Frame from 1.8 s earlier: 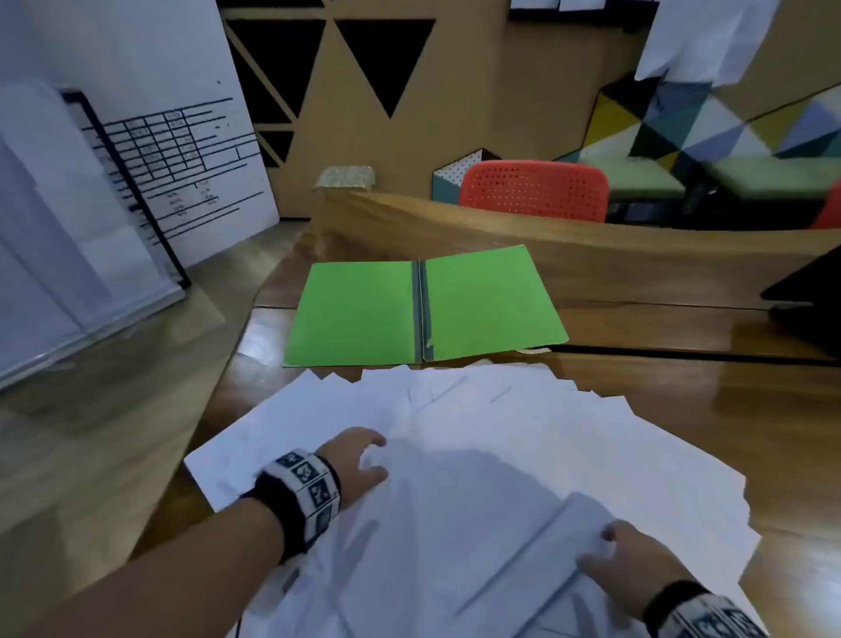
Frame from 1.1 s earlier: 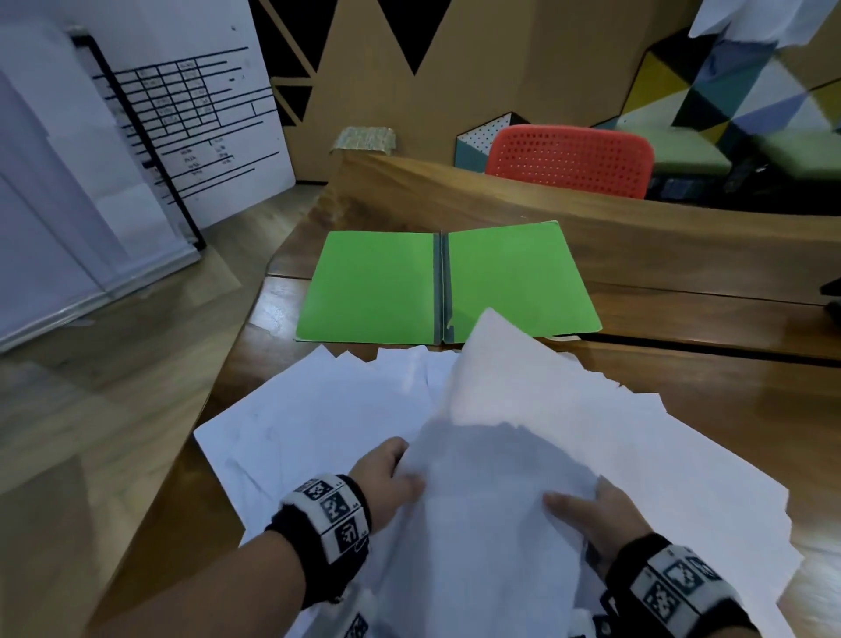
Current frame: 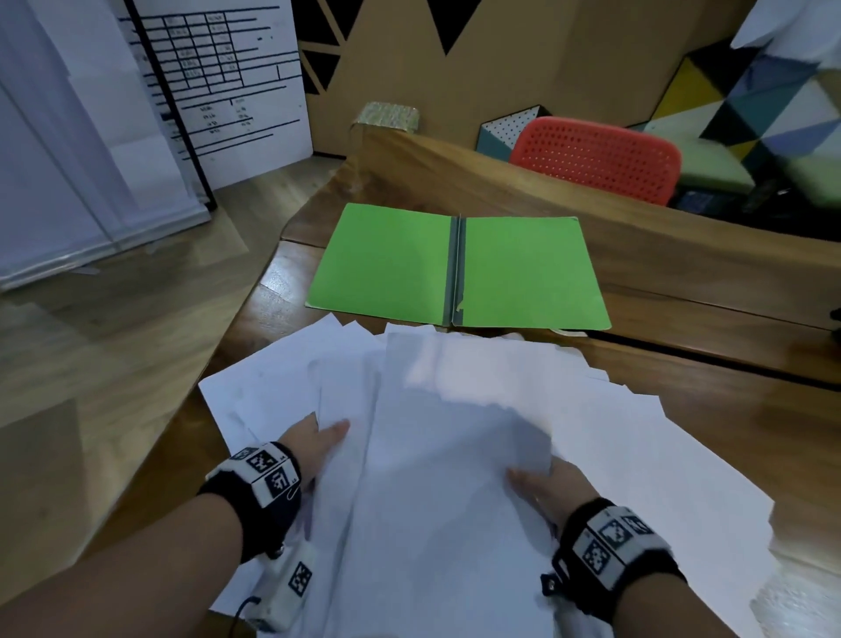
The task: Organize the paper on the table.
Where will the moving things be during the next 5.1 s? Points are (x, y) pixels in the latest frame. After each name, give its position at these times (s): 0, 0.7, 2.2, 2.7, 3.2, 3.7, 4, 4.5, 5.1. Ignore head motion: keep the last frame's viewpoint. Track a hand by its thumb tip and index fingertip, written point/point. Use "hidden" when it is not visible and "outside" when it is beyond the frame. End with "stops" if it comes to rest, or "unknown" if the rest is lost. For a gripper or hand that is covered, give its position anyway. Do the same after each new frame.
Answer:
stack of white paper sheets: (444, 480) (453, 496) (453, 498) (441, 496) (438, 490) (456, 483) stops
left hand: (361, 419)/(348, 422) (374, 469)/(346, 465) (375, 467)/(340, 455) (360, 465)/(347, 461) (362, 478)/(355, 453) (360, 455)/(352, 441) (365, 460)/(349, 445) (363, 458)/(348, 440) (361, 445)/(334, 439)
right hand: (499, 470)/(504, 466) (588, 499)/(588, 505) (618, 494)/(639, 485) (528, 538)/(532, 519) (534, 519)/(530, 501) (619, 476)/(645, 468) (636, 472)/(648, 486) (626, 489)/(655, 473) (584, 443)/(591, 435)

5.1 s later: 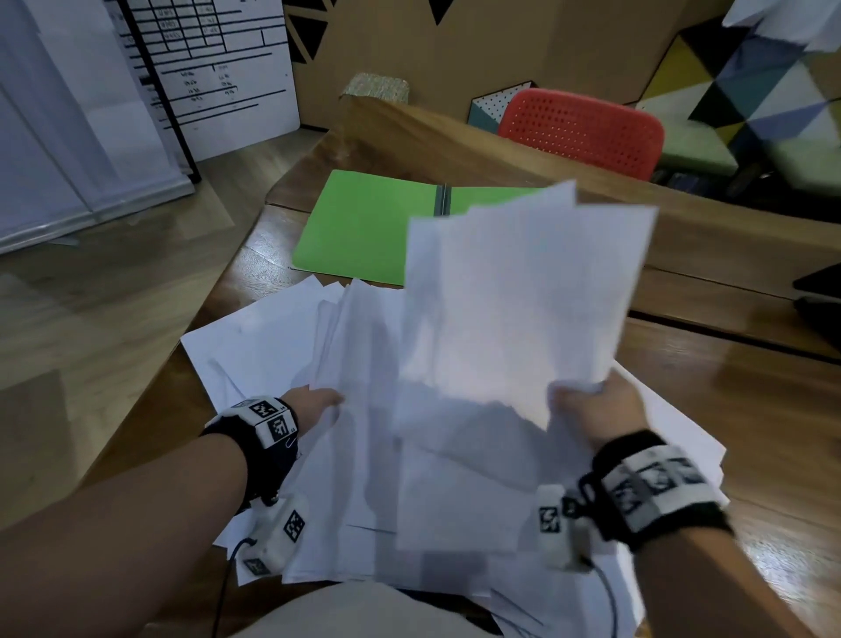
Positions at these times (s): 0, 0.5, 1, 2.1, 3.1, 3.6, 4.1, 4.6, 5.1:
stack of white paper sheets: (434, 428) (414, 437) (417, 438) (414, 432) (426, 435) (423, 431) (415, 437) (407, 437) (413, 443)
left hand: (343, 395)/(318, 392) (347, 417)/(330, 407) (346, 413)/(330, 404) (365, 412)/(334, 405) (347, 415)/(329, 403) (348, 413)/(331, 402) (335, 421)/(329, 418) (348, 417)/(332, 404) (347, 413)/(330, 402)
right hand: (552, 390)/(559, 384) (520, 431)/(553, 438) (595, 445)/(620, 429) (487, 441)/(485, 436) (640, 474)/(657, 477) (651, 436)/(664, 434) (692, 309)/(715, 315) (501, 429)/(520, 407) (548, 429)/(550, 439)

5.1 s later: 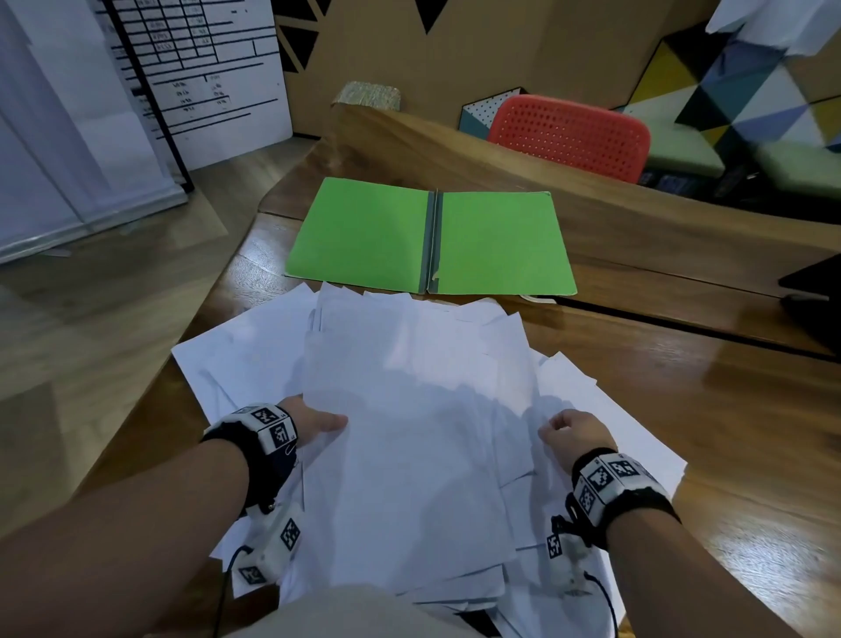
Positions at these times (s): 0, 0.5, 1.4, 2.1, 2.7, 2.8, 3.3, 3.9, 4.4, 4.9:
stack of white paper sheets: (410, 447) (414, 448) (407, 438) (409, 436) (413, 438) (406, 435) (404, 437) (404, 438) (412, 455) (452, 427)
left hand: (344, 418)/(326, 408) (345, 419)/(325, 409) (349, 419)/(330, 410) (351, 420)/(325, 411) (367, 390)/(323, 400) (364, 414)/(331, 408) (344, 421)/(331, 410) (343, 421)/(330, 411) (384, 428)/(356, 412) (402, 430)/(394, 411)
right hand: (543, 430)/(545, 439) (566, 441)/(570, 445) (580, 451)/(612, 439) (654, 379)/(657, 380) (486, 412)/(520, 386) (461, 432)/(477, 408) (597, 460)/(616, 472) (676, 326)/(688, 317) (466, 442)/(507, 419) (493, 427)/(514, 432)

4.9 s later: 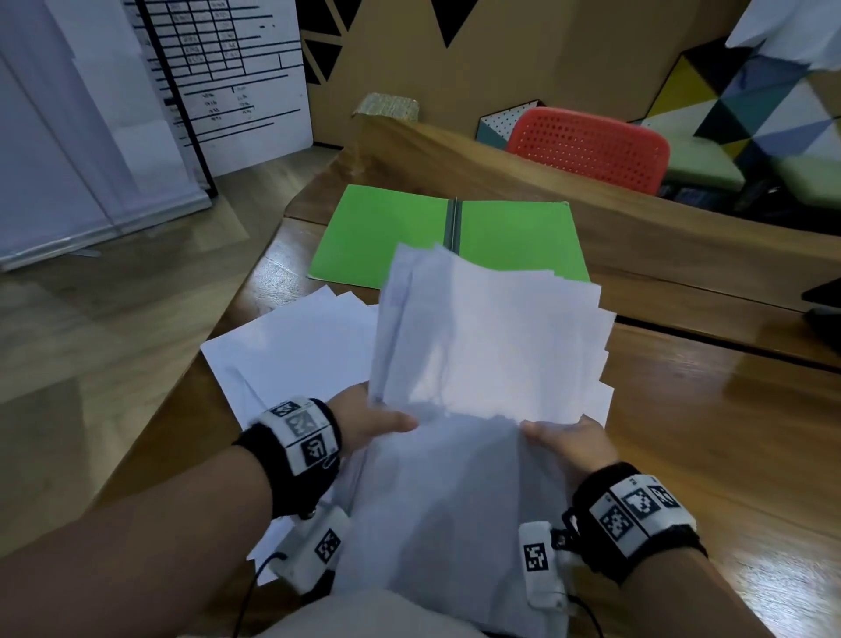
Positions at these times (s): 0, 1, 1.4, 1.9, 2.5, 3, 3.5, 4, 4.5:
stack of white paper sheets: (470, 428) (468, 451) (470, 449) (469, 451) (463, 447) (462, 444) (464, 447) (462, 451) (447, 455)
left hand: (423, 427)/(413, 410) (313, 278)/(297, 250) (358, 309)/(353, 296) (407, 423)/(407, 418) (324, 370)/(314, 380) (368, 387)/(311, 342) (359, 300)/(337, 321) (324, 166)/(317, 154) (410, 419)/(389, 392)
right hand: (510, 429)/(531, 435) (523, 453)/(546, 456) (522, 455)/(544, 457) (521, 461)/(537, 462) (514, 457)/(529, 455) (518, 455)/(531, 451) (516, 455)/(527, 448) (522, 462)/(528, 456) (528, 418)/(525, 435)

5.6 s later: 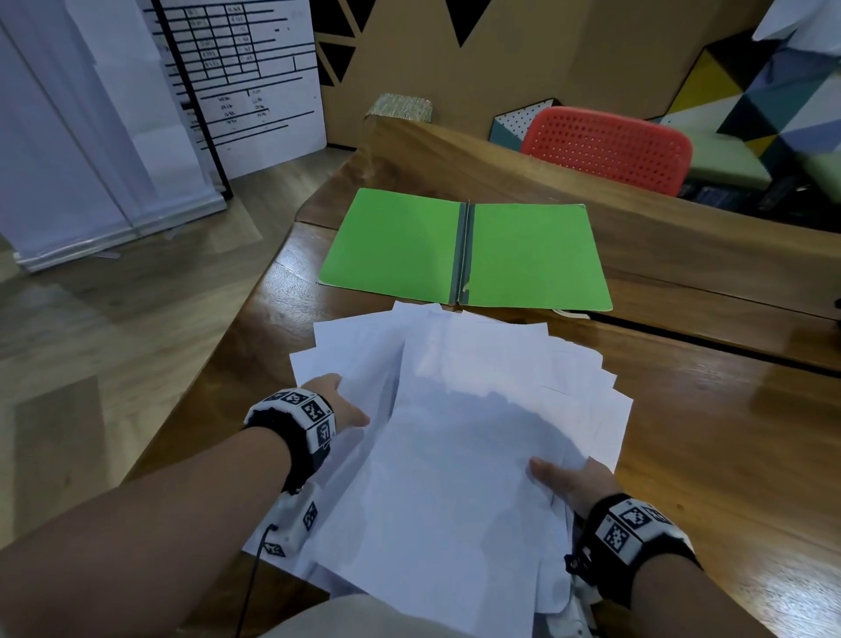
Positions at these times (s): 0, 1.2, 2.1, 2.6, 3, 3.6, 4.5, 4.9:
stack of white paper sheets: (453, 467) (462, 469) (464, 463) (466, 464) (466, 463) (473, 463) (492, 459) (496, 456)
left hand: (362, 415)/(326, 380) (391, 209)/(366, 189) (345, 387)/(303, 384) (354, 408)/(326, 385) (361, 392)/(323, 392) (311, 235)/(306, 217) (381, 398)/(350, 389) (415, 394)/(397, 414)
right hand: (527, 461)/(544, 467) (529, 465)/(544, 472) (529, 472)/(538, 454) (528, 470)/(536, 452) (525, 471)/(535, 453) (526, 469)/(536, 454) (560, 481)/(570, 467) (555, 480)/(565, 471)

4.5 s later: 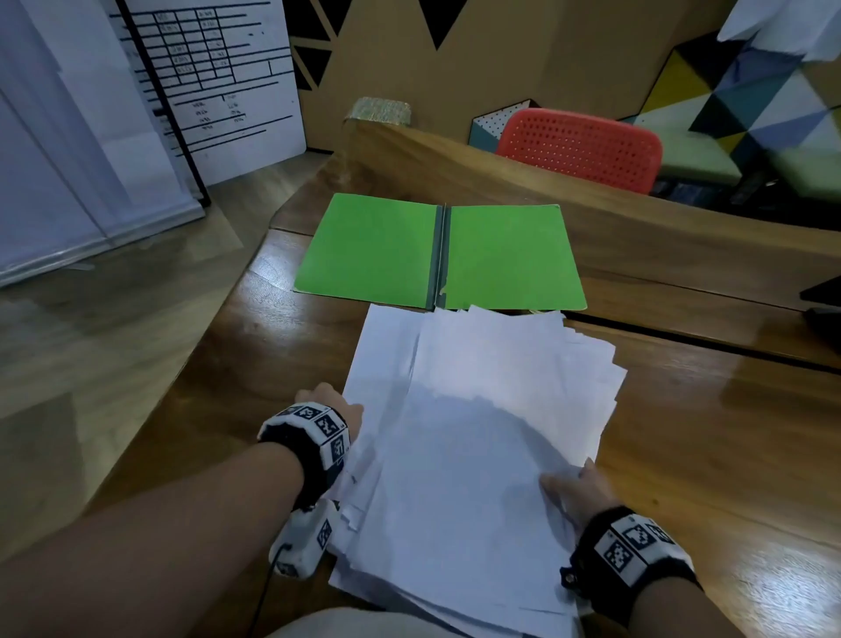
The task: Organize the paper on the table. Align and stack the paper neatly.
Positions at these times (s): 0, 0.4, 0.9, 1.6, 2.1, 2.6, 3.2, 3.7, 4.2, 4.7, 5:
stack of white paper sheets: (470, 463) (475, 460) (442, 459) (474, 415) (490, 242) (456, 326) (447, 331) (444, 331) (444, 333) (449, 331) (455, 303)
left hand: (357, 406)/(326, 398) (391, 401)/(374, 422) (387, 450)/(378, 436) (409, 457)/(421, 423) (397, 317)/(386, 306) (396, 310)/(372, 265) (380, 339)/(358, 302) (375, 322)/(362, 280) (390, 299)/(378, 301) (386, 290)/(368, 275) (397, 277)/(383, 237)
right hand: (539, 483)/(549, 468) (534, 482)/(544, 472) (525, 463)/(542, 445) (521, 474)/(520, 454) (503, 349)/(532, 315) (538, 356)/(549, 295) (536, 347)/(547, 297) (524, 356)/(536, 291) (517, 353)/(522, 293) (518, 316)/(546, 278) (550, 298)/(606, 267)

